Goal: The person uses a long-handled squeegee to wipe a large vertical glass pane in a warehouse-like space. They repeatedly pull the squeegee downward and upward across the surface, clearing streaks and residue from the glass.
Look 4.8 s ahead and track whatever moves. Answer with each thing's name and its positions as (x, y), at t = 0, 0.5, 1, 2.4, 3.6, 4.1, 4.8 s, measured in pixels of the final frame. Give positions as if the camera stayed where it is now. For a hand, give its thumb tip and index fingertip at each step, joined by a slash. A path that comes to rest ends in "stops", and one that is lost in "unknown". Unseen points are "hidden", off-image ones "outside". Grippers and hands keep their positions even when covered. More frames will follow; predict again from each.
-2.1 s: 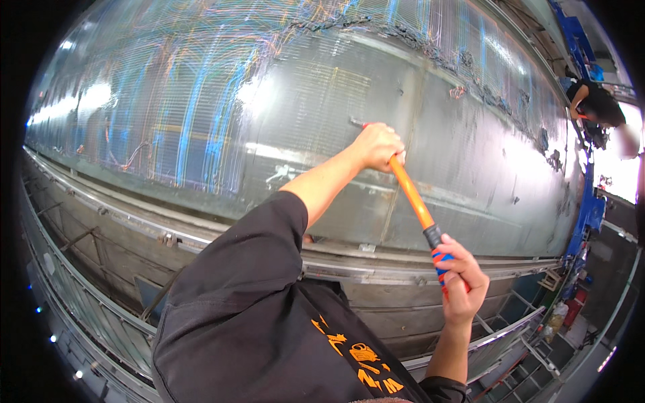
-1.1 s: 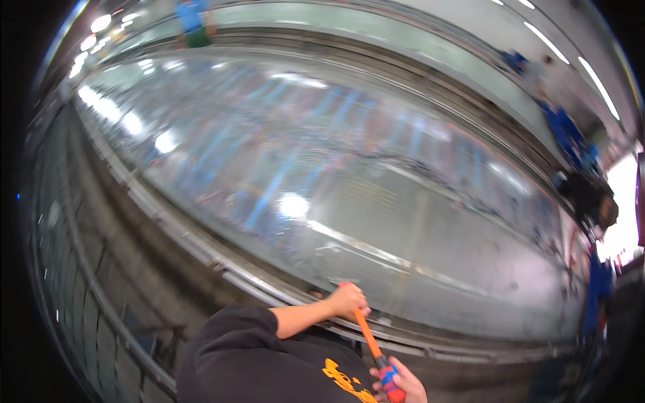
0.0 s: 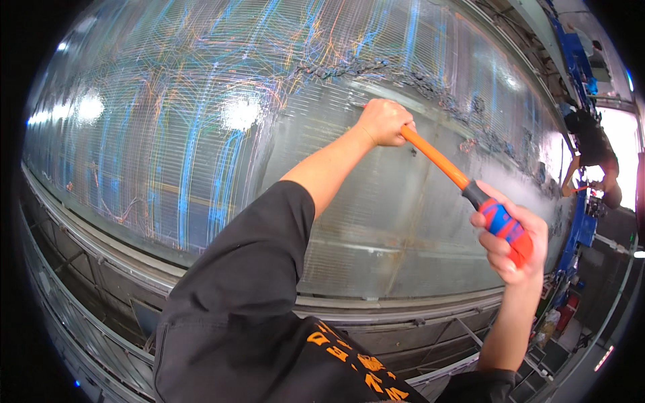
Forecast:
orange long-handled scraper with red and blue grip: (435, 157) (362, 324) (351, 314) (322, 350) (411, 193) (407, 116) (379, 208)
left hand: (409, 129)/(399, 131) (358, 279)/(344, 280) (347, 263)/(333, 268) (325, 308)/(310, 310) (393, 143)/(395, 139) (387, 115)/(383, 111) (364, 159)/(366, 155)
right hand: (504, 206)/(474, 185) (386, 387)/(384, 353) (382, 383)/(381, 347) outside/(345, 377) (475, 250)/(447, 223) (477, 176)/(446, 164) (436, 249)/(420, 226)

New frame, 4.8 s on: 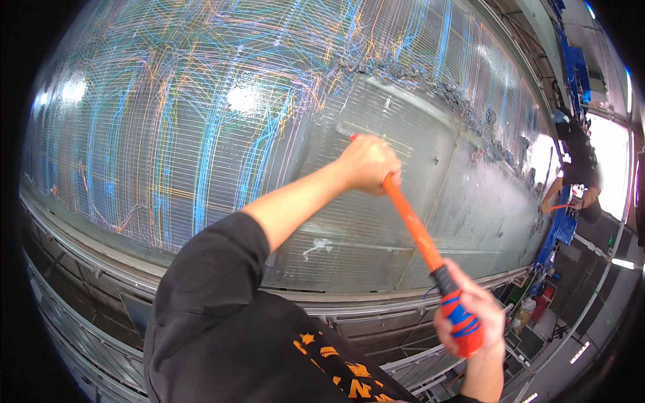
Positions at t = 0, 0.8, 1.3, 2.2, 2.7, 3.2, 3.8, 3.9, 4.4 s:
orange long-handled scraper with red and blue grip: (413, 223) (408, 236) (430, 150) (417, 178) (363, 311) (417, 148) (408, 185) (407, 120) (359, 309)
left hand: (388, 166)/(390, 163) (388, 186)/(379, 185) (392, 122)/(393, 119) (393, 142)/(389, 137) (358, 260)/(342, 260) (382, 116)/(383, 111) (370, 144)/(372, 142) (376, 103)/(377, 99) (358, 253)/(343, 251)
right hand: (476, 271)/(454, 244) (456, 319)/(455, 279) (480, 240)/(479, 219) (465, 260)/(462, 240) (391, 388)/(391, 388) (498, 230)/(483, 247) (488, 269)/(470, 286) (502, 204)/(485, 225) (392, 388)/(382, 382)

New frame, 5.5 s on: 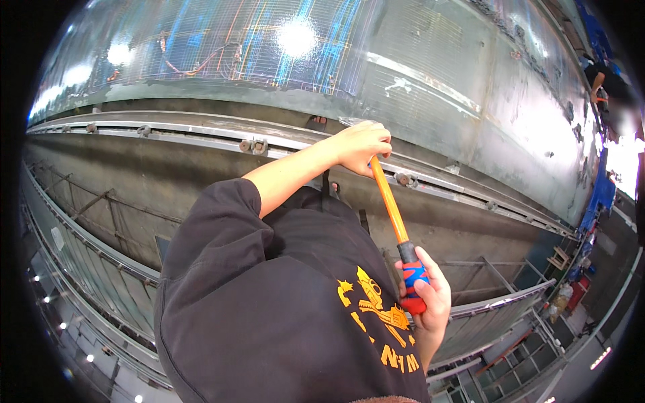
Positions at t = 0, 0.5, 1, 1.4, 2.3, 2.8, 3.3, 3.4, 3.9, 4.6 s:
orange long-handled scraper with red and blue grip: (389, 200) (405, 182) (411, 181) (436, 85) (438, 85) (393, 199) (413, 143) (423, 118) outside (407, 163)
left hand: (381, 174)/(380, 156) (397, 146)/(380, 142) (399, 137)/(386, 136) (418, 61)/(408, 57) (424, 57)/(414, 53) (385, 154)/(372, 153) (396, 109)/(383, 109) (400, 91)/(390, 89) outside (397, 118)/(386, 114)
right hand: (416, 283)/(417, 249) (458, 259)/(446, 230) (448, 261)/(450, 232) (489, 143)/(484, 126) (478, 160)/(469, 137) (427, 282)/(423, 246) (472, 219)/(457, 185) (488, 180)/(469, 157) outside/(490, 11) (438, 246)/(432, 209)

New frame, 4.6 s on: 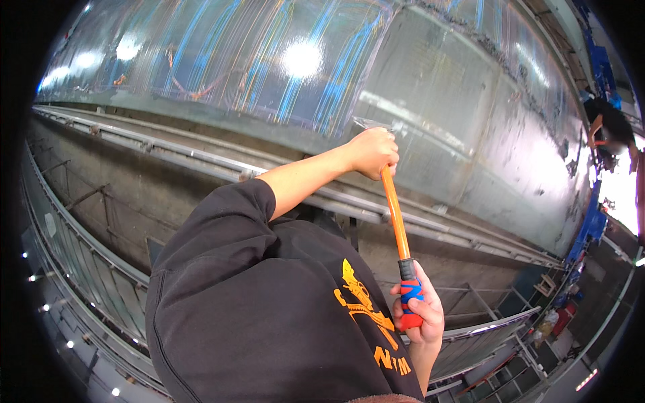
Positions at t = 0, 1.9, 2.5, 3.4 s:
orange long-handled scraper with red and blue grip: (396, 214) (414, 169) (370, 230) (442, 25)
left hand: (392, 165)/(381, 161) (409, 134)/(399, 128) (365, 183)/(352, 182) (419, 22)/(418, 18)
right hand: (414, 295)/(414, 258) (437, 256)/(436, 221) (397, 308)/(395, 270) (499, 35)/(478, 38)

